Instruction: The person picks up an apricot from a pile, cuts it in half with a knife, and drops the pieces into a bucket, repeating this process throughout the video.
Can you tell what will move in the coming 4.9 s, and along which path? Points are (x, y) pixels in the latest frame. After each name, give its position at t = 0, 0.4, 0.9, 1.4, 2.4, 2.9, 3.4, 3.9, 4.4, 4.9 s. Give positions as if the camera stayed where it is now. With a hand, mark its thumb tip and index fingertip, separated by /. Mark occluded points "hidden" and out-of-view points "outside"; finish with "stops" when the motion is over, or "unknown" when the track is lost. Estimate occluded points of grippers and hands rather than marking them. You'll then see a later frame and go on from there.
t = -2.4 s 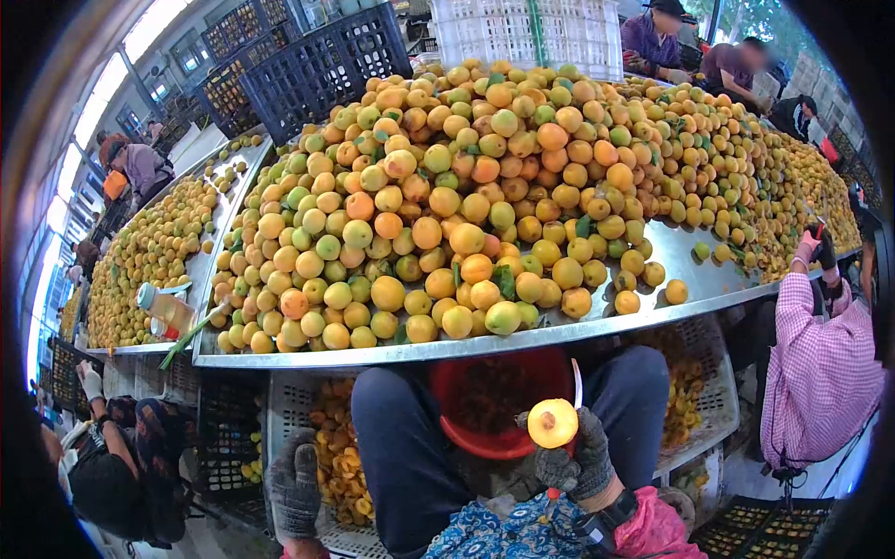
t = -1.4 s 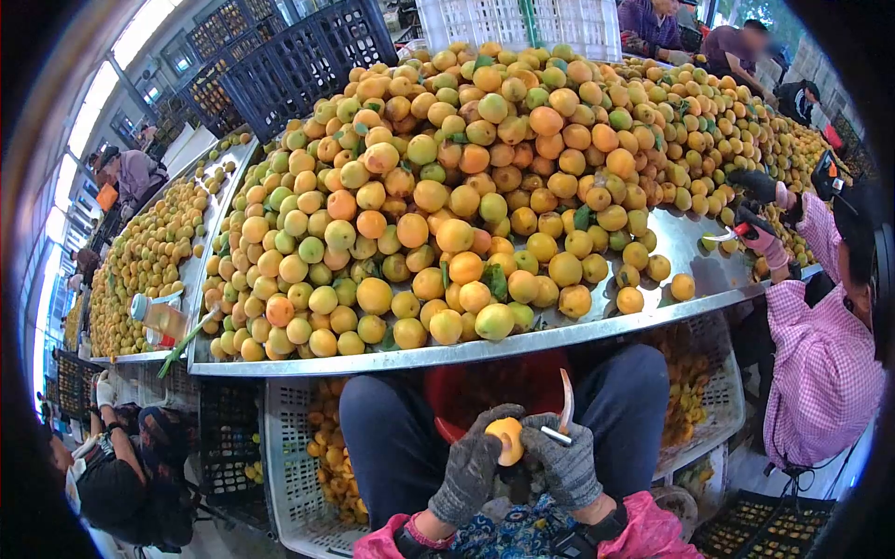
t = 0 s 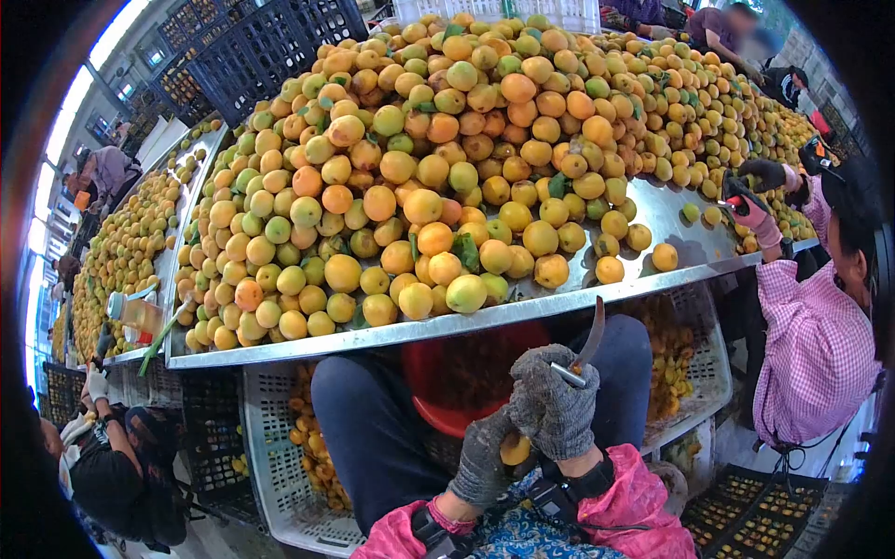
curved knife with red handle: (585, 356) (579, 355) (576, 364) (544, 352) (543, 367) (449, 398) (564, 366) (487, 401) (517, 407) (467, 424)
apricot half with pit: (515, 449) (513, 437) (502, 443) (505, 446) (493, 433) (481, 420) (469, 407) (485, 407) (460, 411) (460, 418)
left hand: (536, 449)/(529, 417) (532, 438)/(517, 409) (502, 422)/(509, 404) (507, 427)/(514, 407) (479, 401)/(497, 392) (469, 407)/(468, 411) (444, 386)/(467, 389) (477, 408)/(475, 394) (440, 395)/(473, 396) (447, 400)/(476, 413)
right hand: (528, 366)/(525, 364) (532, 356)/(523, 359) (538, 358)/(527, 376) (505, 368)/(498, 378) (504, 370)/(502, 371) (447, 406)/(456, 403) (519, 383)/(519, 364) (478, 425)/(489, 394) (485, 414)/(480, 399) (481, 427)/(477, 396)

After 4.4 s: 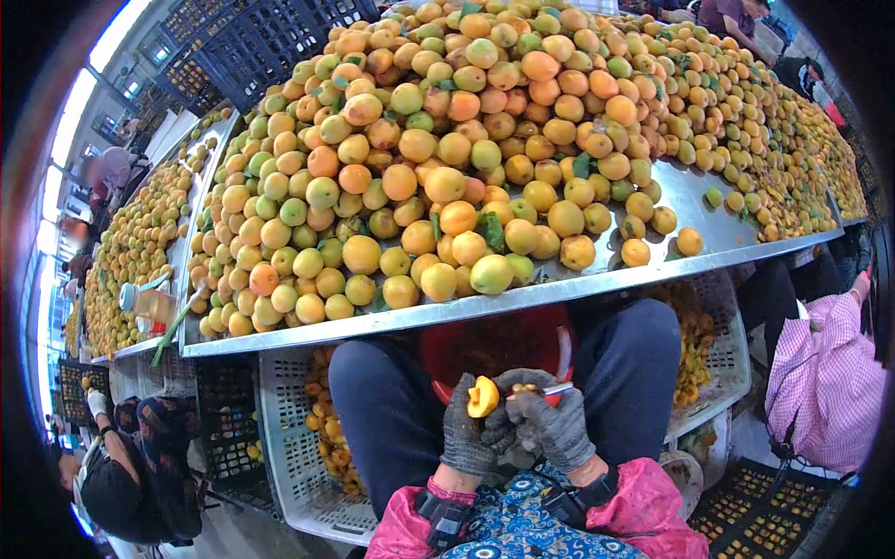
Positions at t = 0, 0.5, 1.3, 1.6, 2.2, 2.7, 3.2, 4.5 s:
curved knife with red handle: (543, 393) (491, 410) (565, 345) (672, 311) (689, 314) (612, 329) (621, 390) (712, 319)
apricot with moldy patch: (635, 253) (635, 253) (635, 253) (635, 253) (600, 275) (560, 298) (546, 354) hidden
left hand: (462, 380)/(496, 381) (469, 385)/(500, 398) (333, 394)/(318, 377) (568, 245)/(572, 207) (647, 249)/(653, 244) (570, 309)/(565, 279) (549, 356)/(563, 352) (603, 201)/(598, 176)
right hand: (510, 400)/(504, 384) (506, 413)/(502, 381) (559, 381)/(557, 362) (664, 330)/(634, 322) (687, 323)/(655, 317) (605, 351)/(593, 343) (607, 422)/(600, 402) (687, 322)/(674, 327)

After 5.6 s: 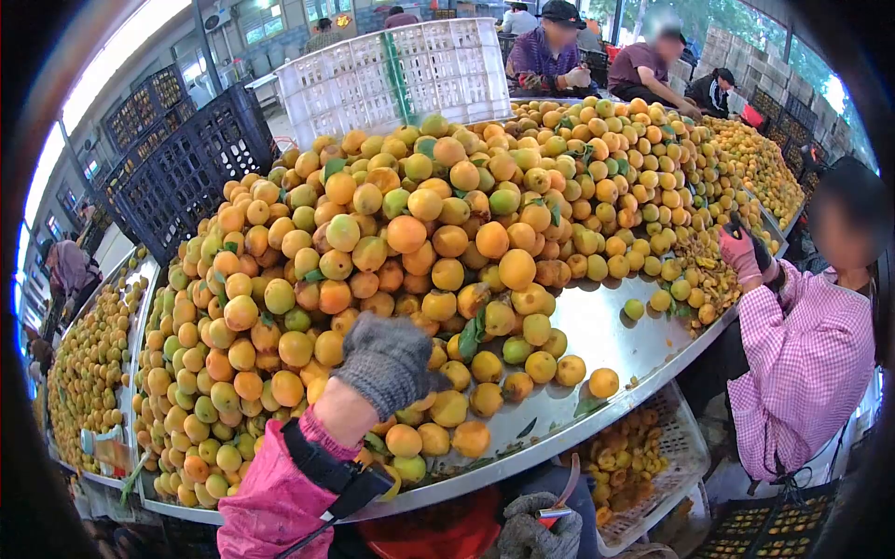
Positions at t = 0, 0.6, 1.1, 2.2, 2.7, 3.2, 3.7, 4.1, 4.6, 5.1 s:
curved knife with red handle: (561, 500) (562, 495) (550, 344) (462, 310) (492, 291) (398, 302) (394, 296) (389, 294) (391, 299) (436, 309)
large yellow-orange apricot: (516, 268) (496, 248) (333, 420) (320, 426) (320, 426) stops
left hand: (441, 379)/(428, 335) (495, 305)/(507, 270) (353, 442)/(323, 396) (342, 452)/(308, 407) (339, 452)/(309, 408) (339, 448)/(307, 407) (334, 452)/(304, 408) (329, 453)/(302, 410) (331, 455)/(303, 410) (322, 445)/(307, 409)
right hand: (520, 515)/(512, 508) (518, 514)/(511, 506) (519, 360)/(526, 351) (468, 327)/(469, 281) (463, 311)/(482, 313) (399, 315)/(406, 295) (396, 320)/(410, 305) (393, 319)/(413, 310) (395, 330)/(416, 313) (411, 346)/(410, 327)

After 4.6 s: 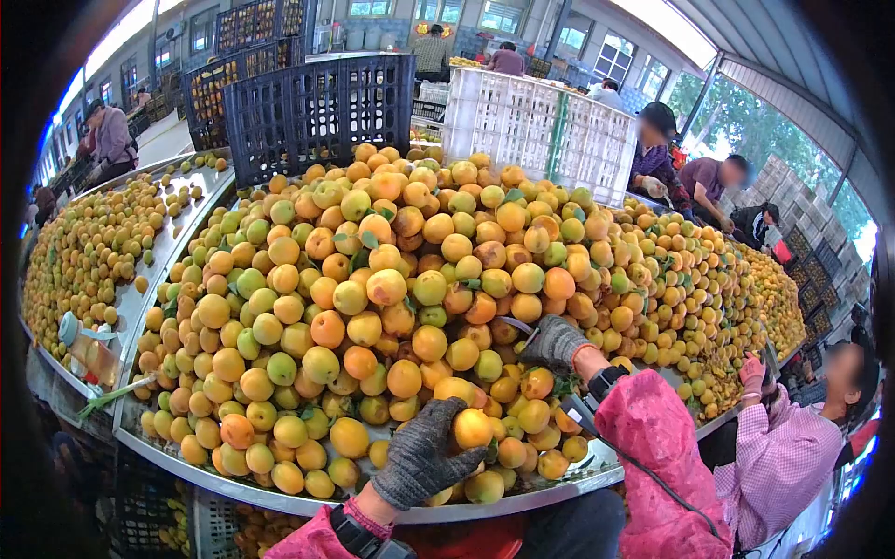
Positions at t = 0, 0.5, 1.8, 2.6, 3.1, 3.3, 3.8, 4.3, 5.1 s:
curved knife with red handle: (526, 330) (606, 353) outside outside outside outside outside outside outside
large yellow-orange apricot: (473, 429) (463, 427) (513, 544) outside outside outside outside outside outside
left hand: (486, 454)/(465, 408) (473, 444)/(453, 406) (501, 553)/(533, 530) outside outside outside outside outside outside
right hand: (524, 356)/(541, 348) (586, 375)/(571, 360) outside outside outside outside outside outside outside

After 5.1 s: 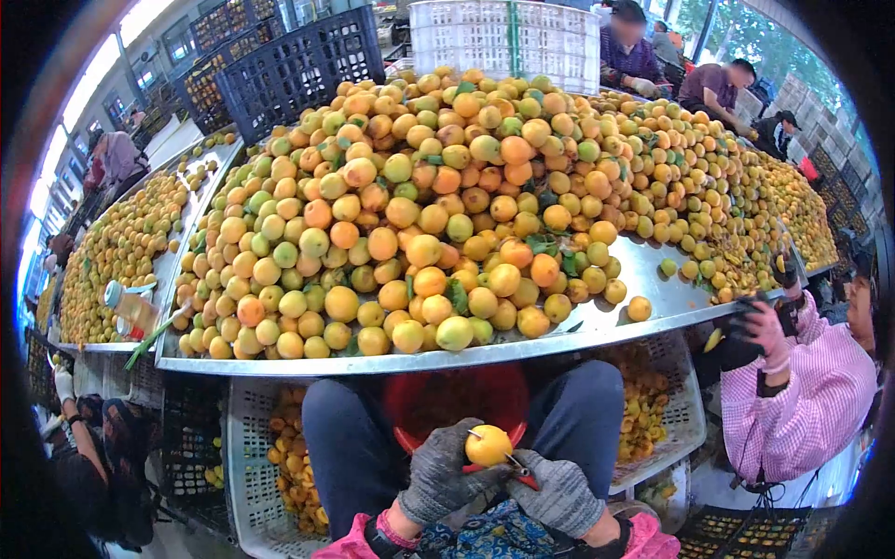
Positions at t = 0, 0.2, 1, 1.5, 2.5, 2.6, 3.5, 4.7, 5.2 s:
curved knife with red handle: (515, 465) (507, 470) (483, 467) (458, 486) (460, 447) (500, 411) (351, 403) (447, 388) (449, 402)
large yellow-orange apricot: (488, 446) (480, 450) (464, 469) (463, 476) (454, 447) (455, 460) (402, 488) (403, 432) (437, 428)
left hand: (505, 471)/(479, 426) (500, 475)/(471, 428) (456, 455)/(476, 460) (446, 446)/(473, 456) (452, 456)/(444, 431) (458, 456)/(449, 435) (389, 469)/(423, 465) (380, 410)/(407, 403) (422, 409)/(440, 399)
right hand: (506, 486)/(512, 450) (497, 489)/(503, 463) (471, 495)/(472, 449) (458, 495)/(459, 450) (439, 457)/(454, 437) (483, 420)/(460, 426) (326, 449)/(324, 423) (409, 410)/(412, 408) (438, 427)/(452, 421)

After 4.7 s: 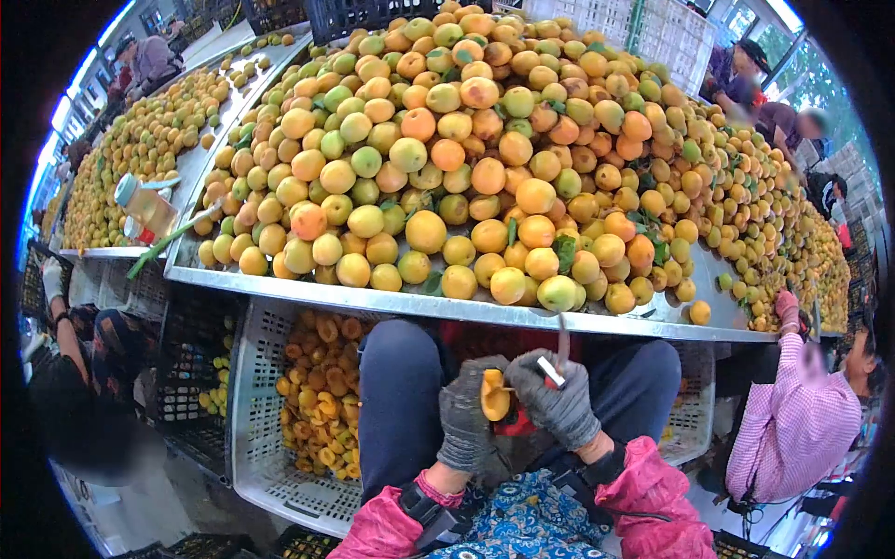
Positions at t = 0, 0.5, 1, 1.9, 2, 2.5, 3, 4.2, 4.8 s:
curved knife with red handle: (562, 355) (548, 369) (574, 369) (627, 332) (619, 340) (606, 375) (588, 405) (579, 396) (558, 404)
large yellow-orange apricot: (494, 395) (536, 396) hidden hidden hidden hidden hidden hidden hidden
pale yellow apricot: (541, 263) (541, 263) (541, 263) (545, 257) (560, 282) (576, 357) (563, 394) (565, 387) (548, 398)
left hand: (473, 367)/(501, 362) (529, 374)/(539, 364) (324, 361)/(310, 346) (567, 267)/(548, 226) (581, 285)/(562, 251) (579, 362)/(585, 341) (583, 404)/(574, 366) (587, 409)/(565, 373) (574, 413)/(553, 384)
right hand: (515, 373)/(513, 371) (535, 394)/(547, 389) (558, 392)/(554, 393) (626, 359)/(604, 347) (622, 369)/(599, 351) (611, 395)/(587, 385) (595, 427)/(586, 414) (579, 417)/(591, 364) (560, 427)/(562, 374)

